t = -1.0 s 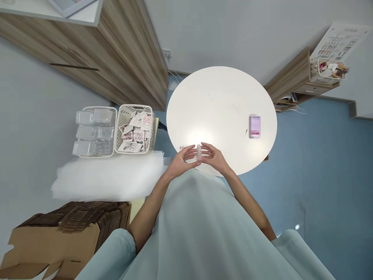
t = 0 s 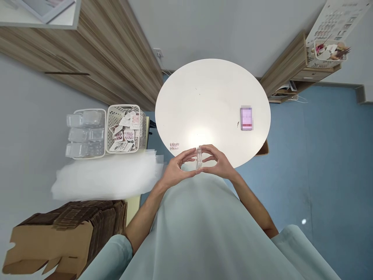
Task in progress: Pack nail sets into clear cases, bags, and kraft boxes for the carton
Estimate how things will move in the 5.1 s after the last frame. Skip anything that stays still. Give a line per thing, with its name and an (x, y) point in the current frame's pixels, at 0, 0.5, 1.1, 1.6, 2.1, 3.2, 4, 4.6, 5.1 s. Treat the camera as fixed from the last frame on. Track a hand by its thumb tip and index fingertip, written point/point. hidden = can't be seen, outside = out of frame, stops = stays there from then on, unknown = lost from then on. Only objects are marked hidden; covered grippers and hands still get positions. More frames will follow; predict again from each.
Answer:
clear hinged plastic case: (199, 159) (196, 166) (190, 170) (187, 178) (186, 164) (125, 162) (169, 147) (196, 145) (196, 146)
card of pink press-on nails: (174, 145) (174, 145) (174, 145) (174, 145) hidden (174, 146) (196, 140) (197, 152) (197, 155)
left hand: (201, 171)/(197, 148) (198, 181)/(195, 151) (194, 186)/(196, 158) (189, 193)/(191, 166) (167, 171)/(171, 146) (109, 161)/(124, 156) (162, 147)/(169, 142) (190, 145)/(195, 140) (191, 146)/(195, 140)
right hand: (198, 170)/(197, 148) (195, 182)/(194, 153) (192, 183)/(189, 156) (188, 192)/(187, 166) (192, 181)/(200, 155) (176, 151)/(177, 141) (198, 141)/(202, 138) (200, 150)/(201, 145) (199, 153)/(197, 149)

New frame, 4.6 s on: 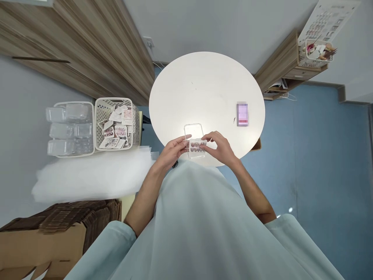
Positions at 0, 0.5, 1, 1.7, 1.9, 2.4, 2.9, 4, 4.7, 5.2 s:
clear hinged plastic case: (195, 141) (196, 141) (193, 146) (186, 158) (186, 155) (190, 158) (183, 155) (173, 143) stops
card of pink press-on nails: (198, 148) (196, 151) (193, 156) (186, 159) (186, 156) (189, 160) (182, 155) (173, 143) stops
left hand: (190, 141)/(193, 136) (191, 141)/(194, 136) (185, 147)/(191, 141) (174, 146)/(185, 146) (177, 149)/(184, 146) (181, 153)/(186, 144) (176, 163)/(176, 152) (168, 147)/(167, 146) (150, 157)/(150, 153) (117, 175)/(110, 171)
right hand: (200, 146)/(200, 141) (199, 149)/(197, 145) (200, 131)/(200, 134) (190, 152)/(188, 148) (191, 165)/(194, 157) (193, 165)/(196, 167) (184, 161)/(189, 164) (176, 146)/(177, 150) (173, 148)/(174, 148) (131, 163)/(133, 162)

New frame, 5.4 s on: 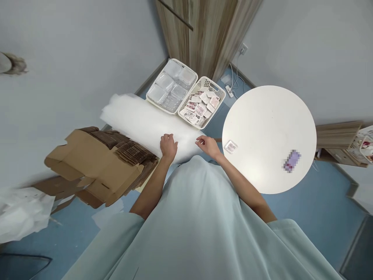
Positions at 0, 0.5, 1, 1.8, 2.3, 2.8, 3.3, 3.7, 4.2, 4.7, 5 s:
clear hinged plastic case: (231, 147) (231, 147) (231, 147) (231, 147) (231, 147) (232, 147) (249, 160) (250, 164) (250, 164) (249, 164) (247, 163)
card of pink press-on nails: (231, 147) (231, 147) (231, 147) (231, 147) (231, 147) (233, 148) (250, 160) (252, 164) (252, 165) hidden hidden
white foam wrapping bag: (181, 140) (182, 142) (191, 139) (268, 156) (268, 158) (263, 155) (258, 154) (258, 156) (264, 157) (258, 151) (256, 150)
left hand: (176, 141)/(174, 135) (175, 140)/(178, 139) (185, 147)/(190, 145) (257, 153)/(249, 152) (258, 150)/(253, 149) (230, 151)/(234, 143) (244, 164)/(250, 155) (244, 167)/(253, 160) (245, 167)/(253, 160) (248, 161)/(244, 161) (243, 160)/(241, 160)

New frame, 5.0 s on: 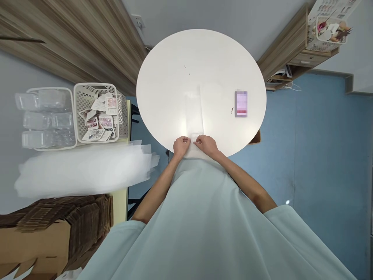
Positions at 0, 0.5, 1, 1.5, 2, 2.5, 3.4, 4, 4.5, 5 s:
white foam wrapping bag: (194, 121) (194, 121) (195, 123) (195, 124) (192, 121) (190, 118) (193, 123) (195, 125) (196, 126) (195, 132)
left hand: (189, 139)/(189, 140) (190, 140)/(189, 140) (204, 153)/(202, 138) (195, 150)/(201, 138) (195, 141)/(192, 132) (189, 136)/(185, 130) (195, 142)/(194, 130) (193, 137)/(190, 133) (192, 134)/(194, 124) (194, 144)/(197, 133)
right hand: (195, 142)/(197, 144) (201, 139)/(202, 142) (202, 140)/(205, 143) (209, 143)/(202, 137) (203, 138)/(201, 134) (200, 129)/(201, 129) (199, 141)/(196, 132) (201, 134)/(200, 134) (201, 129)/(197, 124) (199, 144)/(197, 134)

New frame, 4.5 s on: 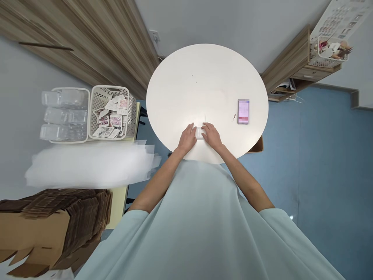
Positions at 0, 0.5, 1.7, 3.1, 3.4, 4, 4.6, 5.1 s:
white foam wrapping bag: (199, 130) (198, 136) (194, 132) (170, 139) stops
foldable brown kraft box: hidden hidden hidden (12, 241) (12, 241) (12, 241) (13, 243) outside
left hand: (194, 137)/(197, 128) (196, 147)/(199, 136) (192, 138)/(189, 136) (117, 180)/(118, 172) (61, 227)/(61, 219) (56, 235)/(63, 225) (55, 236)/(69, 225) outside
right hand: (203, 133)/(200, 128) (200, 148)/(199, 138) (201, 139)/(199, 134) (142, 168)/(144, 161) (91, 202)/(93, 195) (55, 236)/(53, 232) (81, 226)/(80, 223) outside

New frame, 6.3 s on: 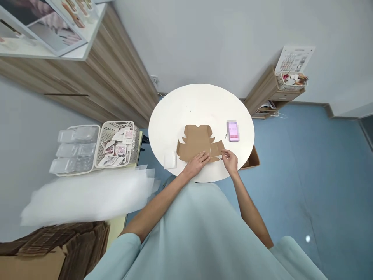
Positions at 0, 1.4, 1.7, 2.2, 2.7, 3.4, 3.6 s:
foldable brown kraft box: (199, 145) (202, 149) (203, 151) (203, 148) stops
left hand: (203, 162)/(211, 158) (190, 163)/(193, 163) (191, 162)/(189, 151) (188, 159)/(189, 152) (191, 159)/(189, 159) stops
right hand: (223, 154)/(221, 151) (205, 159)/(208, 148) (206, 166)/(209, 149) (206, 163)/(209, 147) (205, 164)/(208, 147) (204, 164)/(206, 146) (207, 160)/(209, 148)

